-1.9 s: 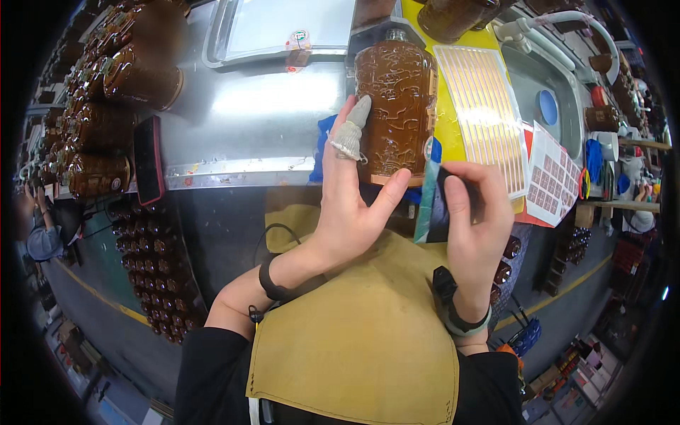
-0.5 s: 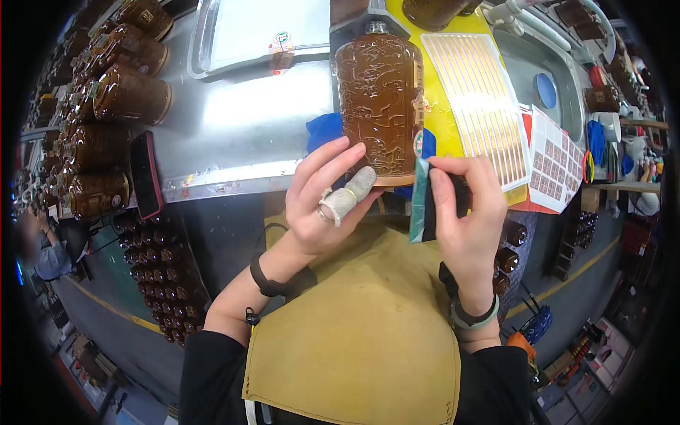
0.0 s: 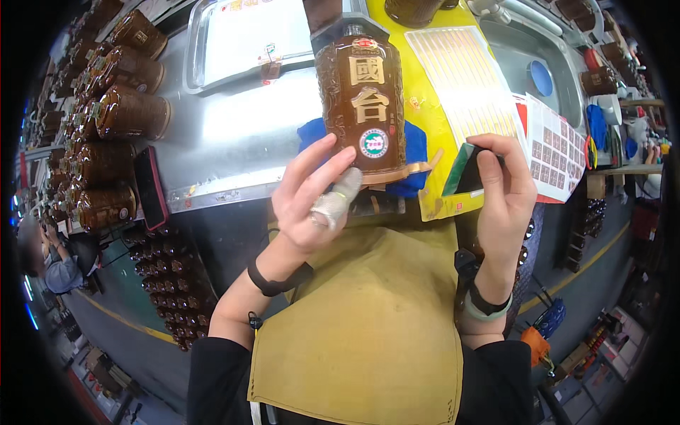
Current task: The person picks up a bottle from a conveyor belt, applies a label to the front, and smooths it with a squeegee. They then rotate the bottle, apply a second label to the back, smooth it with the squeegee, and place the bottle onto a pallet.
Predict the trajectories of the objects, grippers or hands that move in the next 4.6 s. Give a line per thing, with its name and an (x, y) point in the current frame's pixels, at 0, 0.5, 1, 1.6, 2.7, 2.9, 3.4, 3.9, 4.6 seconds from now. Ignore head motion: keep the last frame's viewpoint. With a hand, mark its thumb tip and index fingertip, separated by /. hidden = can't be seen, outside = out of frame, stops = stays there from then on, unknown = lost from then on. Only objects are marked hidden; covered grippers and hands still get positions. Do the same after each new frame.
black squeegee with green edge: (466, 170) (452, 179) (453, 183) (458, 176) (457, 175) (458, 175) (465, 179) (460, 173) (450, 176)
left hand: (357, 172)/(352, 180) (353, 170)/(362, 164) (360, 178)/(376, 171) (342, 178)/(353, 172) (349, 176)/(351, 170) (351, 175)/(350, 171) (343, 180)/(341, 174) (351, 179)/(363, 174) (358, 178)/(363, 174)
right hand: (486, 152)/(472, 143) (415, 181)/(430, 146) (428, 183)/(433, 170) (422, 175)/(432, 173) (419, 174)/(430, 172) (420, 174)/(432, 174) (425, 180)/(438, 177) (423, 171)/(436, 170) (413, 173)/(426, 174)

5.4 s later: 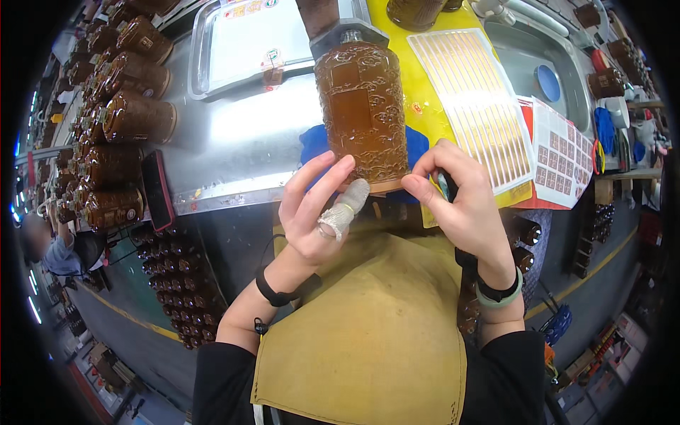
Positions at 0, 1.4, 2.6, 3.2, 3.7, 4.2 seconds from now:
black squeegee with green edge: (447, 184) (428, 182) (441, 184) (434, 185) (392, 209) (407, 206)
copper foil strip: (384, 187) (374, 187) (384, 184) (368, 185) (373, 183) (377, 181)
left hand: (349, 186)/(354, 177) (353, 182)/(353, 173) (347, 186)/(365, 178) (370, 189)/(399, 180) (354, 170)/(369, 127) (365, 164)/(381, 130)
right hand: (406, 182)/(422, 180) (387, 173)/(402, 170) (411, 168)/(412, 170) (448, 160)/(434, 152) (395, 181)/(398, 177) (412, 176)/(414, 172)

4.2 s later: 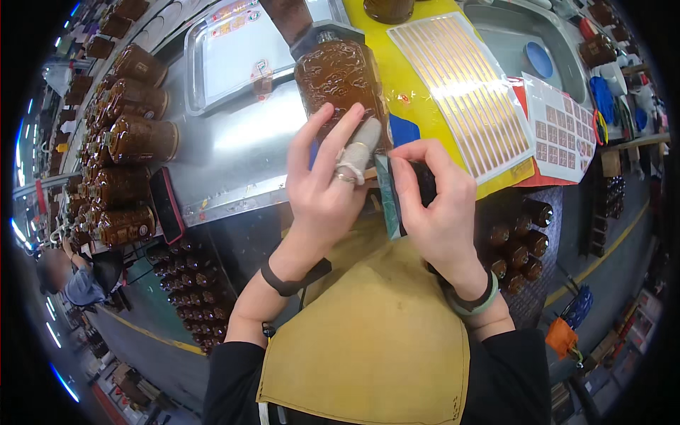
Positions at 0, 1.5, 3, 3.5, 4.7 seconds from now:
black squeegee with green edge: (398, 193) (406, 192) (405, 162) (406, 109) (565, 103)
copper foil strip: (369, 173) (356, 178) (344, 180) (360, 177) (359, 175)
left hand: (357, 159)/(363, 123) (342, 165)/(316, 141) (347, 172)/(322, 137) (341, 171)/(311, 134) (343, 167)/(302, 118)
right hand: (399, 164)/(401, 160) (406, 159)/(408, 159) (402, 170)/(386, 135) (415, 114)/(406, 103) (551, 110)/(554, 94)

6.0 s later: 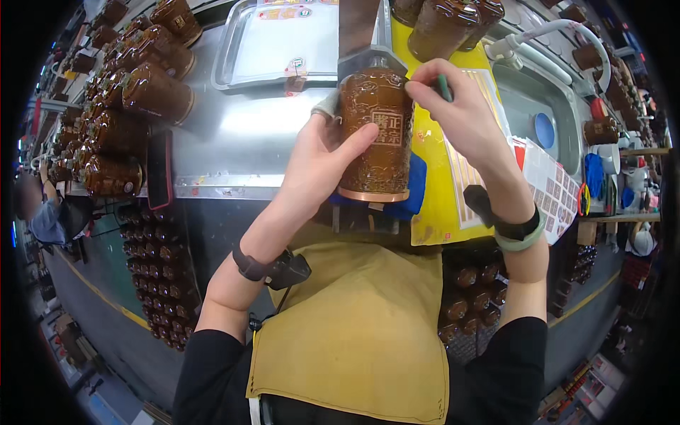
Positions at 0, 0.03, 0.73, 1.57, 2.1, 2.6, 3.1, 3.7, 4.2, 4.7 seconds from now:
black squeegee with green edge: (444, 88) (451, 88) (436, 143) (438, 144) (437, 139) (436, 134) (434, 118) hidden hidden (393, 57)
copper foil strip: (373, 197) (374, 197) (371, 198) (373, 199) (371, 198) (371, 197) (373, 198) (353, 197) stops
left hand: (377, 127)/(357, 99) (375, 127)/(358, 99) (369, 132)/(352, 99) (367, 133)/(349, 100) (373, 136)/(352, 99) (373, 135)/(352, 99) (375, 137)/(351, 99) (287, 108)/(315, 101) (259, 123)/(295, 113) (270, 121)/(307, 112)
right hand: (405, 89)/(414, 86) (408, 88)/(415, 88) (396, 135)/(412, 126) (398, 133)/(413, 126) unknown

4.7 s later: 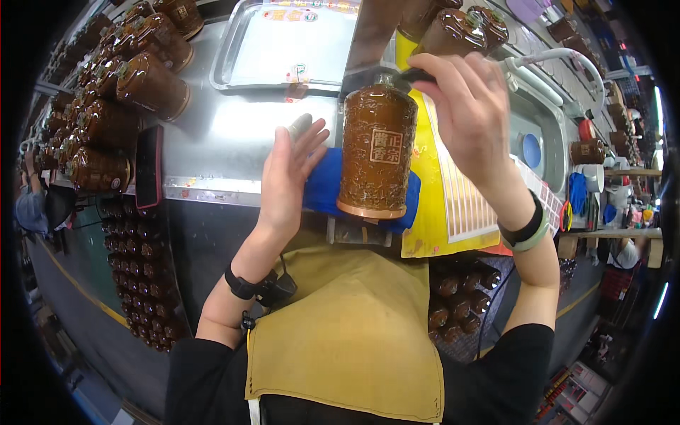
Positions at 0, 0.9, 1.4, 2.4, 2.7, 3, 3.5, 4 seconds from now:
black squeegee with green edge: (409, 78) (474, 97) (473, 141) (369, 92) (458, 88) (473, 151) (477, 156) (381, 127)
copper foil strip: (372, 214) (372, 214) (382, 214) (375, 214) (364, 208) (387, 212) (372, 211) (370, 212)
square label with gold characters: (386, 146) (386, 146) (382, 146) (386, 147) (347, 133) (350, 139) hidden hidden
left hand: (274, 127)/(308, 119) (298, 131)/(321, 106) (386, 230)/(395, 157) (385, 204)/(343, 123) (356, 203)/(348, 144) (367, 215)/(370, 215) (347, 204)/(345, 187) (361, 197)/(342, 142)
right hand: (417, 92)/(416, 73) (475, 91)/(488, 79) (483, 135)/(496, 124) (383, 110)/(383, 96) (449, 88)/(459, 69) (478, 141)/(490, 126) (495, 146)/(506, 128) (387, 124)/(395, 109)

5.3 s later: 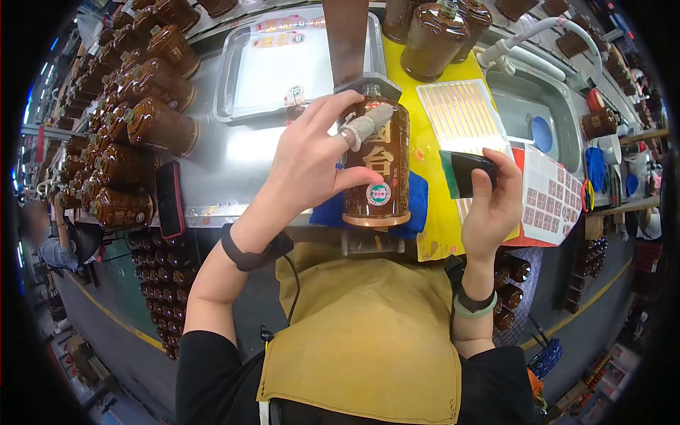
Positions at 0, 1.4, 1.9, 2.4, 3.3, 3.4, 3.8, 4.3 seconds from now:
brown embossed glass bottle: (377, 159) (377, 160) (383, 170) (479, 263) (482, 350) (477, 343) hidden hidden
black squeegee with green edge: (465, 173) (431, 221) (474, 246) (536, 278) hidden hidden hidden (540, 123)
left hand: (384, 192)/(376, 114) (382, 249)/(380, 178) (353, 122)/(381, 125) (452, 303)/(486, 215) (418, 181)/(438, 152) (394, 176)/(412, 148) (379, 228)/(392, 205) (365, 214)/(370, 183)
right hand: (474, 169)/(486, 153) (387, 232)/(433, 173) (414, 235)/(461, 180) (509, 270)/(515, 253) (490, 360)/(489, 361) (484, 350)/(482, 351) (496, 350)/(491, 352) (523, 103)/(526, 89)

